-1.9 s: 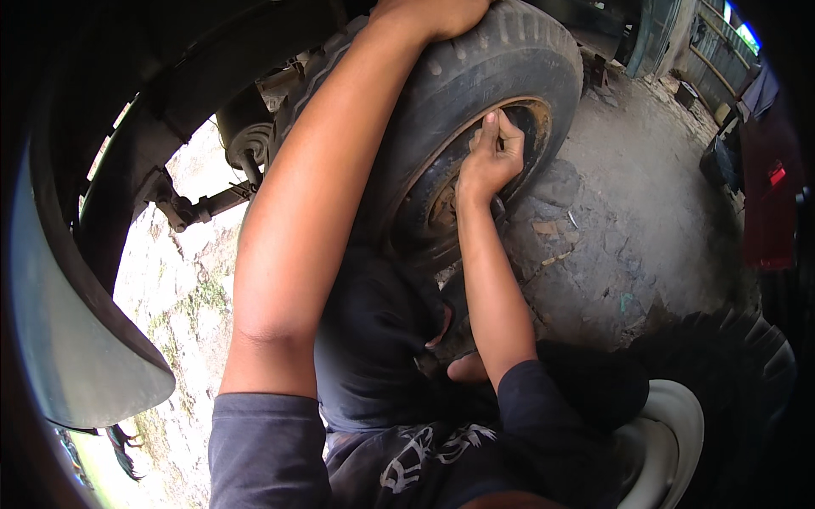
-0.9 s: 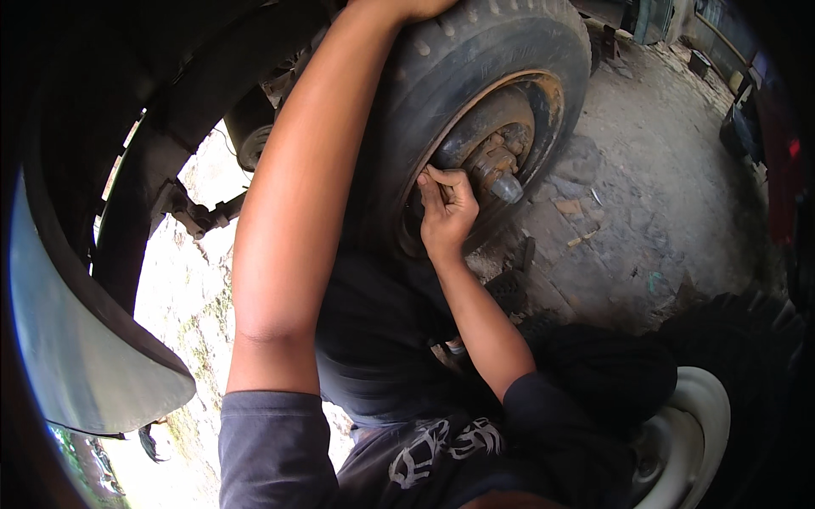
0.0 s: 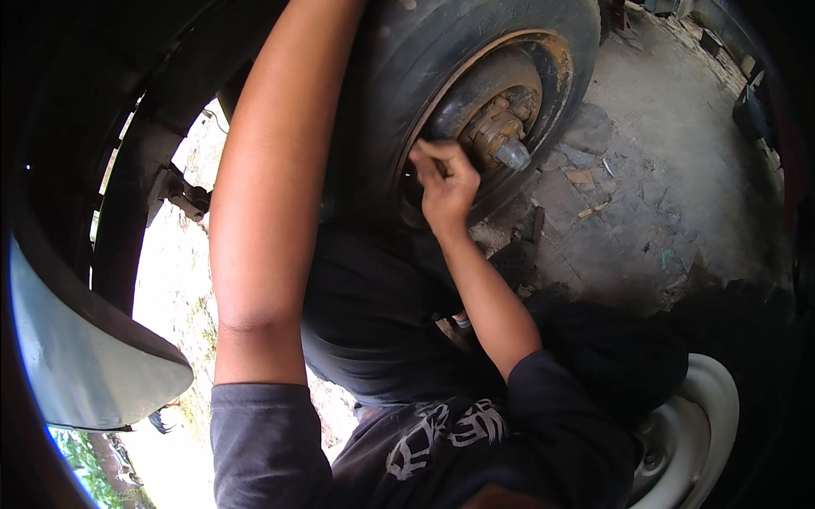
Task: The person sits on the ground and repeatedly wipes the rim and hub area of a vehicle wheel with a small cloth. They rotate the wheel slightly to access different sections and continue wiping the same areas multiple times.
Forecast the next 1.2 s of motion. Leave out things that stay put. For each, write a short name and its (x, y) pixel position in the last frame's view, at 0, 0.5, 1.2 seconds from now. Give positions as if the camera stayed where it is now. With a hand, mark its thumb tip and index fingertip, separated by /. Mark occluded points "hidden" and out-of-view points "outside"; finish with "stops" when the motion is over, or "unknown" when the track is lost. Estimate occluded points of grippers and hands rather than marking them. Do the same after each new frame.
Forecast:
small brownish cloth or sandpaper scrap: (415, 148) (411, 169) (426, 211)
right hand: (413, 149)/(417, 146) (411, 174)/(410, 168) (432, 216)/(430, 209)

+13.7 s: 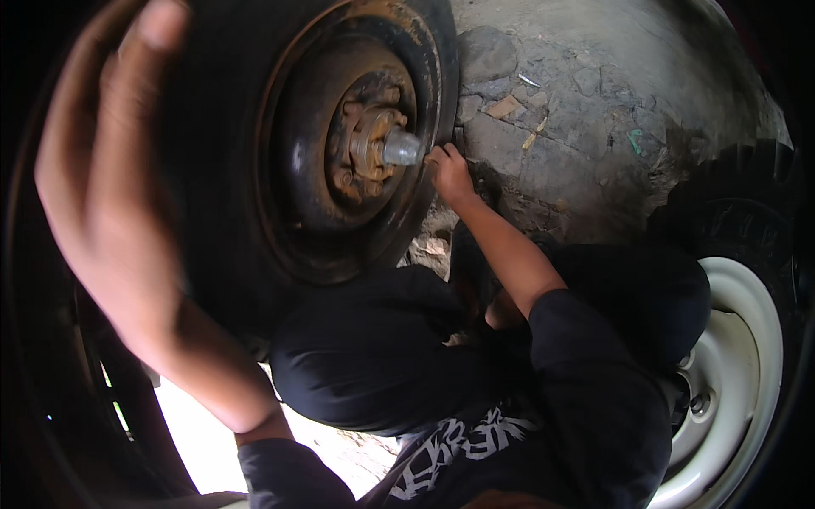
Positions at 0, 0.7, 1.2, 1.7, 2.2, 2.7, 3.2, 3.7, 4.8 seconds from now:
small brownish cloth or sandpaper scrap: (429, 157) (415, 73) (415, 68) (408, 59) (421, 91) (417, 91) (417, 74) (406, 44) (415, 62)
right hand: (426, 160)/(422, 157) (423, 80)/(421, 79) (420, 80)/(419, 75) (418, 69)/(419, 67) (422, 89)/(424, 87) (419, 90)/(422, 89) (419, 71)/(421, 70) (408, 48)/(409, 47) (417, 59)/(418, 57)

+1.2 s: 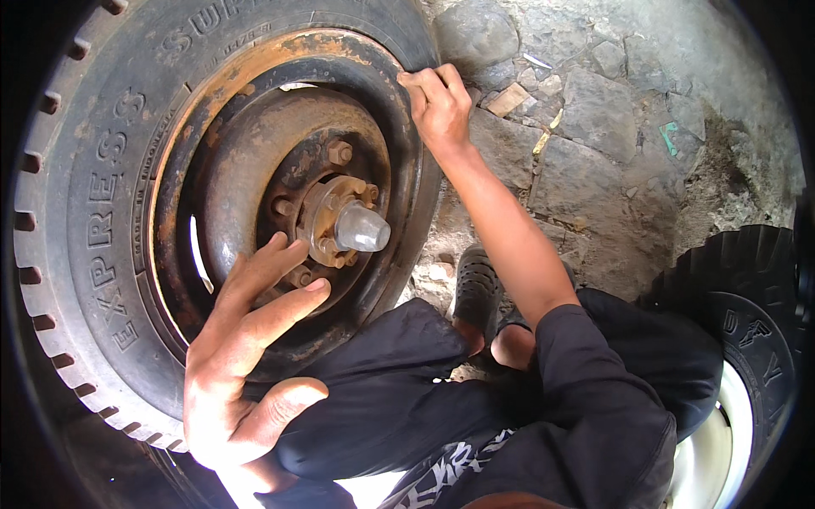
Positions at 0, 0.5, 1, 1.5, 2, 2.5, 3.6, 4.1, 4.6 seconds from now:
small brownish cloth or sandpaper scrap: (401, 78) (389, 69) (413, 105) (408, 105) (403, 88) (377, 55) (396, 75) (226, 89) (257, 62)
left hand: (346, 415)/(310, 294) (366, 409)/(354, 309) (378, 390)/(368, 298) (379, 396)/(385, 308) (384, 392)/(395, 310) (384, 392)/(396, 314) (388, 388)/(404, 315) (372, 417)/(382, 346) (157, 467)/(144, 461)
right hand: (410, 91)/(406, 87) (405, 79)/(405, 78) (415, 102)/(416, 100) (412, 103)/(415, 101) (406, 82)/(407, 82) (382, 59)/(382, 59) (399, 69)/(400, 67) (251, 82)/(235, 84) (285, 41)/(279, 44)

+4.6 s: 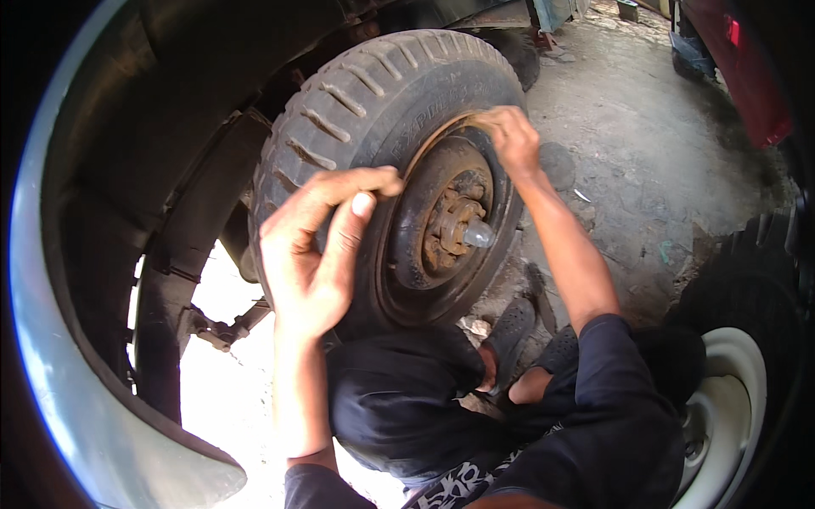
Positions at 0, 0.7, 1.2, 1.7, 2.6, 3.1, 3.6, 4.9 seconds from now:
small brownish cloth or sandpaper scrap: (472, 120) (571, 211) (544, 168) (514, 154) (480, 120) (481, 117) (486, 119) hidden
left hand: (367, 197)/(386, 176) (372, 207)/(396, 191) (362, 212)/(383, 194) (367, 213)/(388, 198) (376, 211)/(397, 198) (383, 211)/(403, 197) (383, 211)/(400, 195) (387, 205)/(405, 190)
right hand: (489, 119)/(489, 118) (562, 205)/(559, 209) (551, 167)/(542, 167) (522, 157)/(516, 151) (486, 117)/(488, 115) (488, 117)/(489, 116) (487, 118)/(488, 116) (498, 115)/(497, 113)

